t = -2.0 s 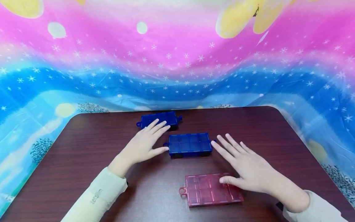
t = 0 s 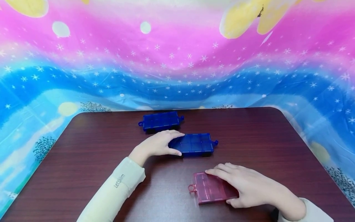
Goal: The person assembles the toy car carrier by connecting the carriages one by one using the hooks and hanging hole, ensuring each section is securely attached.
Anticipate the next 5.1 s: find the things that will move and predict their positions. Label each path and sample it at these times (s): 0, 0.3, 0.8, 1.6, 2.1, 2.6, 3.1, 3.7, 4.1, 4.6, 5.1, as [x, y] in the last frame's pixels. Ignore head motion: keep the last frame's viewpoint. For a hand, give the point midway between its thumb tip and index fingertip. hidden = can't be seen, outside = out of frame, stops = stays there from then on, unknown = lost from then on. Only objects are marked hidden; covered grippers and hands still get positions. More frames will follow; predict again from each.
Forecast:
translucent red toy carriage: [221, 187] [227, 181] [235, 168] [239, 149] [241, 144] [241, 143] [239, 144] [239, 144] [243, 146] stops
right hand: [218, 188] [223, 183] [234, 167] [240, 149] [242, 146] [240, 144] [240, 144] [238, 145] [230, 141] [208, 141] [192, 145]

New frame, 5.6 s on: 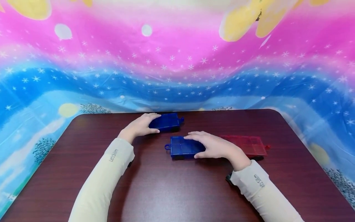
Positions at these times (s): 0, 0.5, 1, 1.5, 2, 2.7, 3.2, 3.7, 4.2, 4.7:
translucent blue toy carriage: [161, 123] [159, 125] [149, 128] [143, 131] [137, 138] [136, 148] [140, 150] [142, 150] stops
left hand: [162, 123] [159, 125] [149, 127] [142, 131] [135, 139] [133, 150] [138, 151] [141, 151] stops

